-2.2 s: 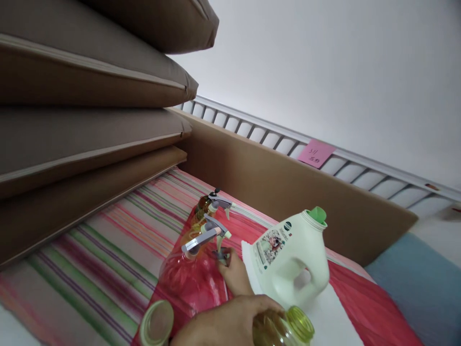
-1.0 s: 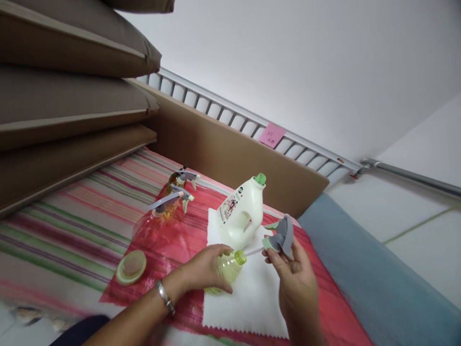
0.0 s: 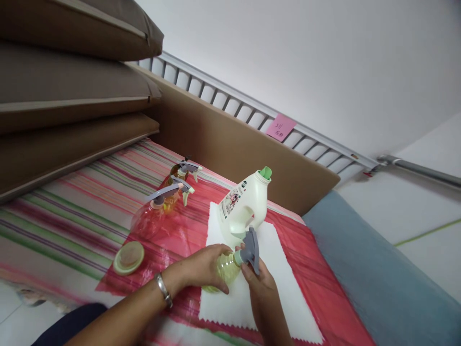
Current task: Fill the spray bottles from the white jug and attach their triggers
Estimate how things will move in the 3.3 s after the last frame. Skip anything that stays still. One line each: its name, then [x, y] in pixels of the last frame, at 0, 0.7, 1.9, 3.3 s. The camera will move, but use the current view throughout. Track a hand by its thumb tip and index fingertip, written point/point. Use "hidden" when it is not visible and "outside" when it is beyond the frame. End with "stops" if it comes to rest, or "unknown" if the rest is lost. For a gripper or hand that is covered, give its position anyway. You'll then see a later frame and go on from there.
gray and green spray trigger: [250, 250] [251, 253] [244, 257] [245, 257]
right hand: [244, 260]/[243, 248] [240, 258]/[240, 246] [249, 263]/[230, 230] [241, 266]/[230, 227]

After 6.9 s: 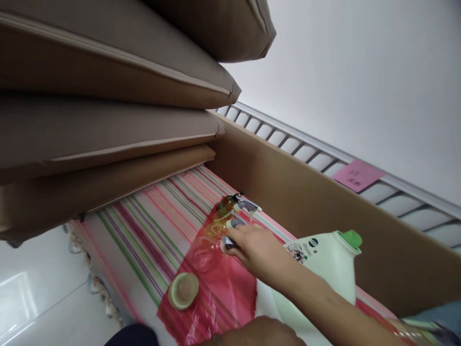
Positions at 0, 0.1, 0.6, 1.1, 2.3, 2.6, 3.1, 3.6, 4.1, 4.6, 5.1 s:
pink spray bottle: [208, 257] [222, 268] outside [294, 345] outside outside outside outside outside [268, 281] [271, 289]
gray and pink spray trigger: [230, 243] [257, 256] outside [365, 344] outside [362, 344] outside outside outside outside [237, 254]
right hand: [230, 247]/[232, 250] [254, 258]/[256, 264] outside outside outside/[337, 336] outside/[332, 325] outside/[342, 336] outside outside outside [272, 297]/[267, 294]

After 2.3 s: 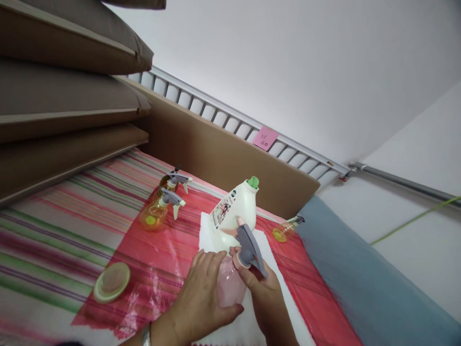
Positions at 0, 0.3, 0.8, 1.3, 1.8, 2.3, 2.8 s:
pink spray bottle: [228, 283] [227, 281] [226, 282] [228, 283] [227, 280] [202, 237] [203, 240]
gray and pink spray trigger: [248, 248] [246, 248] [248, 258] [258, 267] [307, 277] [227, 273] [172, 227]
left hand: [232, 305]/[228, 256] [231, 300]/[228, 251] [232, 302]/[228, 255] [233, 305]/[230, 258] [229, 304]/[225, 253] [207, 245]/[194, 215] [210, 250]/[195, 215]
right hand: [237, 261]/[235, 251] [237, 258]/[233, 245] [238, 262]/[241, 249] [241, 268]/[241, 260] [274, 253]/[277, 243] [222, 277]/[226, 284] [203, 247]/[200, 247]

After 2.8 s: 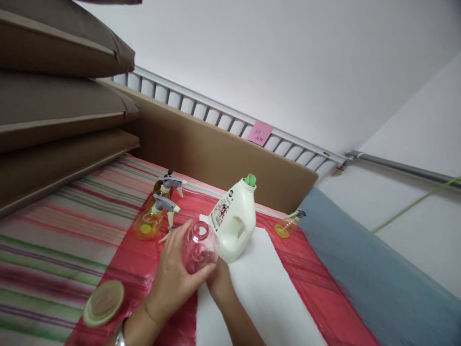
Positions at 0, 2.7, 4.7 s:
pink spray bottle: [200, 249] [222, 288] [222, 290]
white jug with green spout: [233, 218] [333, 344] hidden
left hand: [208, 259]/[190, 222] [219, 313]/[227, 266] [220, 314]/[228, 267]
right hand: [201, 255]/[199, 255] [352, 344]/outside unknown

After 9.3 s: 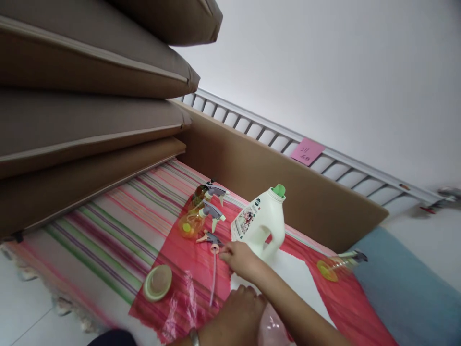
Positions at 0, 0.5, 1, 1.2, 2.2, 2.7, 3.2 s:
gray and pink spray trigger: [211, 239] [209, 239] [234, 231] [234, 227] [454, 327] [300, 302] [301, 310]
orange-yellow spray bottle with trigger: [192, 224] [192, 224] [205, 228] stops
right hand: [222, 252]/[223, 256] [209, 243]/[211, 248] [232, 237]/[233, 241] [235, 231]/[236, 238] [413, 324]/[415, 321] [294, 310]/[288, 292] [295, 316]/[289, 300]

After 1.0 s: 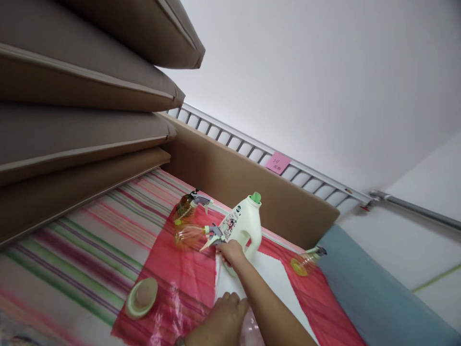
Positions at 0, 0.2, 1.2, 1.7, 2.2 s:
gray and pink spray trigger: [218, 237] [218, 233] [361, 288] [272, 293] [273, 300]
right hand: [216, 244]/[217, 248] [218, 238]/[219, 244] [343, 293]/[345, 291] [268, 301]/[264, 288] [269, 308]/[265, 295]

